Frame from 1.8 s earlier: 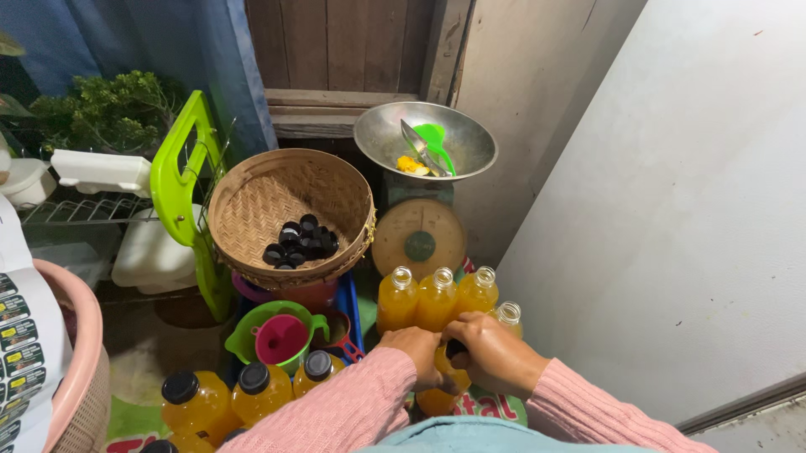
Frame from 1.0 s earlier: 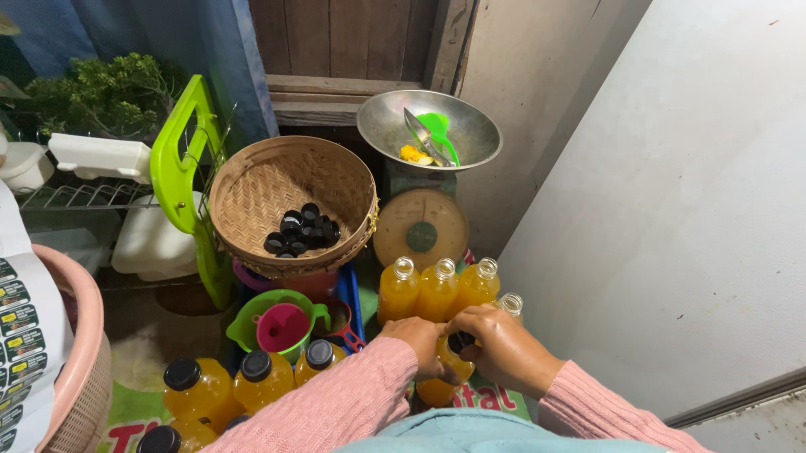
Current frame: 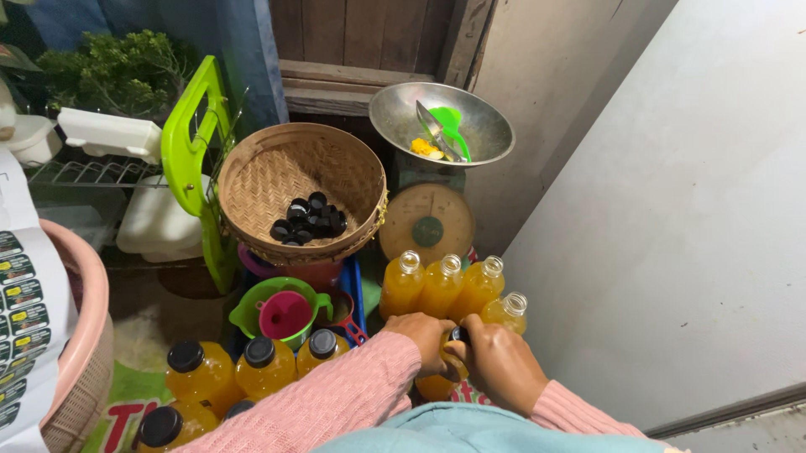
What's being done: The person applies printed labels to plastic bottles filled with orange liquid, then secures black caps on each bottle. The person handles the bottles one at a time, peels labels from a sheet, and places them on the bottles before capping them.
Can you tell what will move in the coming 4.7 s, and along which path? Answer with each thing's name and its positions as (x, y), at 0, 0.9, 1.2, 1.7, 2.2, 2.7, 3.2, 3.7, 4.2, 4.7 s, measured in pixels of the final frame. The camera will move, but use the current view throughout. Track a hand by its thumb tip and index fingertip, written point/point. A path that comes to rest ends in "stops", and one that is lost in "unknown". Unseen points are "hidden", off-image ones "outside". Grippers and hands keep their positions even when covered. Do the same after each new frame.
plastic bottle of orange liquid: (442, 370) (444, 372) (444, 371) (444, 370) (443, 371) (443, 370) (460, 368) (480, 369) outside outside
black bottle cap: (460, 335) (464, 339) (463, 339) (464, 339) (462, 338) (464, 341) (484, 326) (510, 272) (440, 306) (320, 312)
left hand: (455, 382)/(455, 333) (460, 386)/(454, 330) (460, 386)/(454, 334) (455, 382)/(453, 328) (457, 384)/(453, 330) (453, 389)/(442, 333) (451, 389)/(452, 310) (513, 430)/(492, 324) outside/(455, 400) outside/(366, 405)
right hand: (453, 348)/(472, 341) (455, 358)/(467, 335) (467, 360)/(459, 330) (461, 353)/(460, 327) (455, 353)/(463, 330) (454, 359)/(463, 332) (467, 346)/(471, 322) (467, 285)/(495, 284) (504, 307)/(431, 338) outside/(332, 356)

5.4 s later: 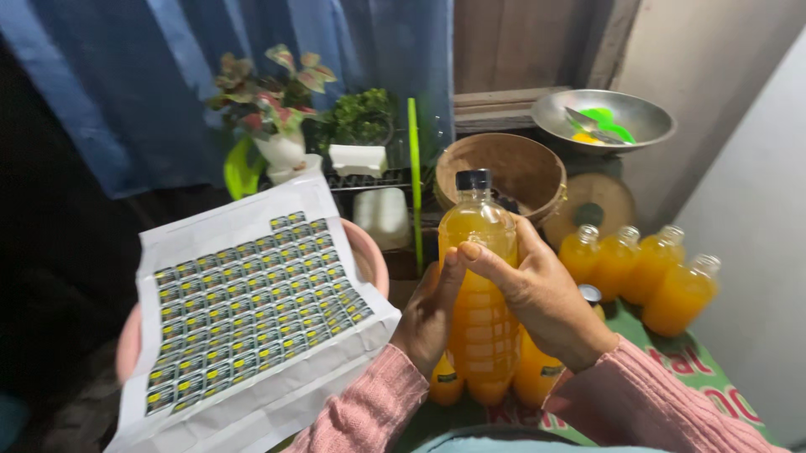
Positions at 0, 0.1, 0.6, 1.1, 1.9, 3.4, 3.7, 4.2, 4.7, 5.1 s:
plastic bottle of orange liquid: (481, 296) (505, 283) (697, 283) (658, 345) (629, 341) (634, 333) stops
black bottle cap: (474, 180) (503, 179) (709, 206) (657, 306) (630, 311) hidden (654, 312) stops
left hand: (451, 255)/(468, 258) (473, 261)/(492, 262) (610, 298)/(602, 293) (604, 359)/(582, 339) (573, 343)/(560, 335) (591, 365)/(551, 306) (538, 329)/(516, 270) (418, 291)/(380, 231) (309, 323)/(271, 267) (272, 340)/(238, 299)
right hand: (472, 248)/(473, 215) (499, 247)/(503, 212) (671, 271)/(693, 221) (637, 350)/(654, 301) (608, 348)/(627, 302) (595, 328)/(584, 284) (543, 337)/(540, 281) (434, 292)/(436, 237) (325, 311)/(321, 259) (320, 333)/(319, 282)

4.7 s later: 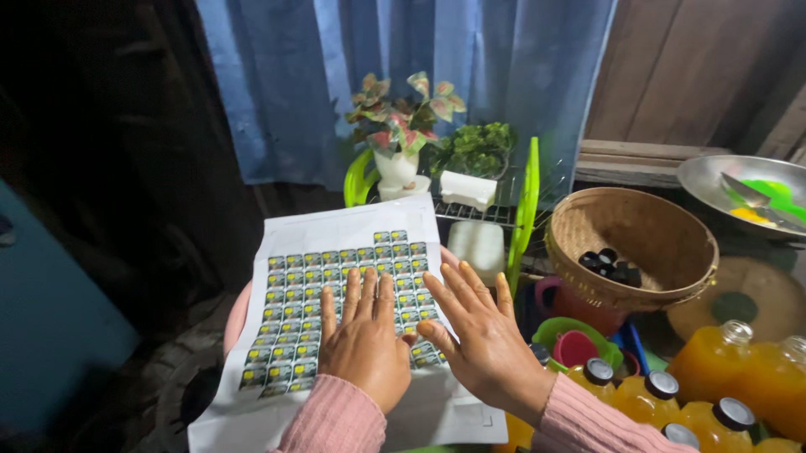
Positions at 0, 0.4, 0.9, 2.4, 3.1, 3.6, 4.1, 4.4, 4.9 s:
white sheet of printed labels: (338, 321) (338, 321) (347, 315) (358, 314) (360, 333) (339, 317) (345, 329) (357, 304) (357, 317)
left hand: (405, 335)/(384, 270) (365, 339)/(345, 291) (340, 342)/(333, 329) (374, 293)/(365, 276) (393, 339)/(384, 319) (380, 261)/(367, 240) (411, 262)/(398, 226) (441, 314)/(435, 314) (404, 286)/(422, 314)
right hand: (425, 329)/(431, 276) (410, 348)/(420, 297) (425, 363)/(431, 335) (399, 404)/(416, 395) (434, 247)/(444, 248) (443, 232)/(433, 242) (473, 271)/(466, 275) (493, 296)/(499, 281) (492, 309)/(490, 293)

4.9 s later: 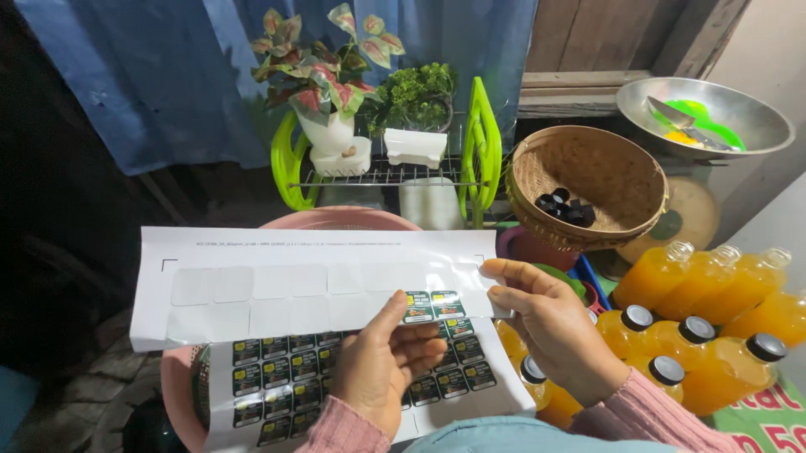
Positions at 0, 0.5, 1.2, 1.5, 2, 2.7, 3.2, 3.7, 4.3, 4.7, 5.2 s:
white sheet of printed labels: (327, 327) (331, 319) (331, 325) (332, 326) (334, 322) (333, 323) (346, 324) (344, 324) (346, 324) (352, 327) (353, 327)
small dark printed label sticker: (447, 305) (465, 309) (470, 320) (472, 321) (472, 320) hidden hidden hidden hidden hidden hidden
left hand: (395, 294)/(422, 319) (422, 306)/(436, 317) (424, 333)/(434, 320) (431, 334)/(437, 317) (432, 329)/(439, 316) (432, 331)/(434, 364) (443, 332)/(435, 376) (442, 332)/(436, 375) (444, 331)/(436, 372) (447, 329)/(441, 362) (448, 331)/(447, 363)
right hand: (496, 293)/(485, 273) (463, 328)/(459, 306) (458, 335)/(452, 309) (460, 335)/(452, 310) (458, 335)/(451, 315) (460, 333)/(454, 320) (460, 333)/(459, 330) (462, 333)/(462, 330) stops

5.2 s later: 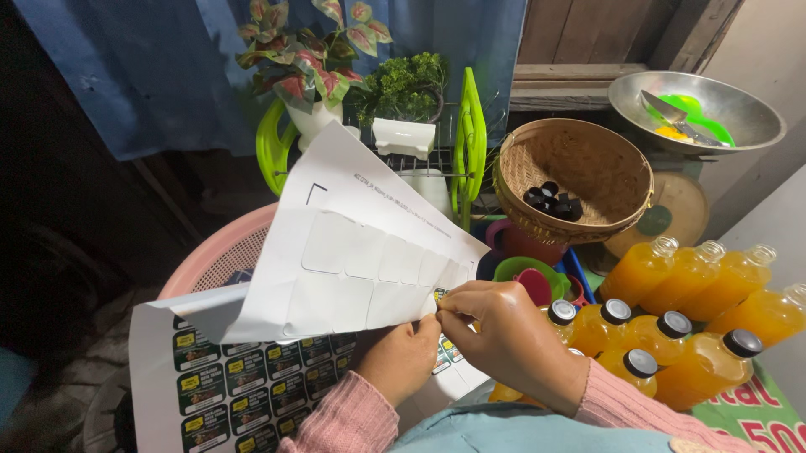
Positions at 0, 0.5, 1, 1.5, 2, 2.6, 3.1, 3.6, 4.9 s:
white sheet of printed labels: (334, 312) (333, 312) (333, 312) (332, 312) (331, 312) (318, 309) (314, 338) (298, 302) (313, 284)
small dark printed label sticker: hidden (442, 308) (441, 307) (441, 307) (439, 313) (435, 296) (460, 270) (430, 295) (452, 293)
left hand: (431, 321)/(429, 352) (426, 319)/(425, 348) (430, 318)/(429, 351) (429, 318)/(430, 351) (426, 316)/(427, 354) (406, 300)/(421, 306) (408, 291)/(425, 299) (360, 222)/(358, 216) (406, 279)/(433, 298)
right hand: (444, 318)/(443, 314) (448, 320)/(445, 309) (442, 321)/(443, 312) (441, 316)/(442, 311) (446, 313)/(449, 307) (450, 296)/(452, 301) (465, 296)/(464, 288) (451, 304)/(451, 293) (490, 298)/(479, 289)

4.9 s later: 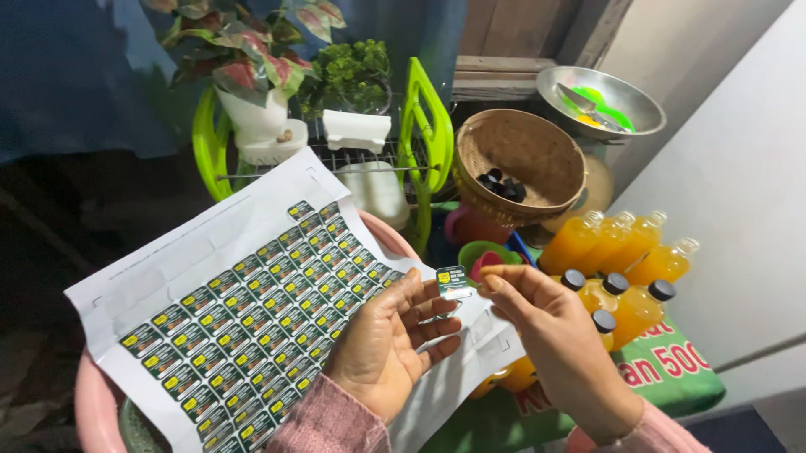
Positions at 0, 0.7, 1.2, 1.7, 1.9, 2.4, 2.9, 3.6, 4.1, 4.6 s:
plastic bottle of orange liquid: (636, 315) (636, 315) (636, 315) (636, 315) (636, 315) (637, 319) (683, 298) (669, 263) (682, 277) (649, 273)
black bottle cap: (661, 291) (661, 291) (661, 291) (661, 291) (661, 291) (663, 292) (718, 250) (696, 176) (707, 183) (666, 189)
small dark printed label sticker: (455, 282) (662, 309) (796, 323) (727, 283) (710, 268) (651, 260) (707, 214) (768, 167) (766, 210) (736, 230)
left hand: (413, 275)/(440, 289) (638, 299)/(641, 307) (739, 338)/(735, 339) (685, 292)/(683, 296) (673, 261)/(670, 264) (652, 256)/(647, 261) (706, 286)/(655, 250) (723, 218)/(692, 212) (733, 221)/(712, 225) (697, 232)/(678, 229)
right hand: (494, 281)/(478, 274) (686, 315)/(661, 314) outside/(799, 337) (728, 310)/(727, 292) (704, 298)/(711, 275) (657, 306)/(662, 265) (716, 262)/(713, 220) (800, 180)/(772, 179) (799, 213)/(760, 220) (765, 231)/(742, 240)

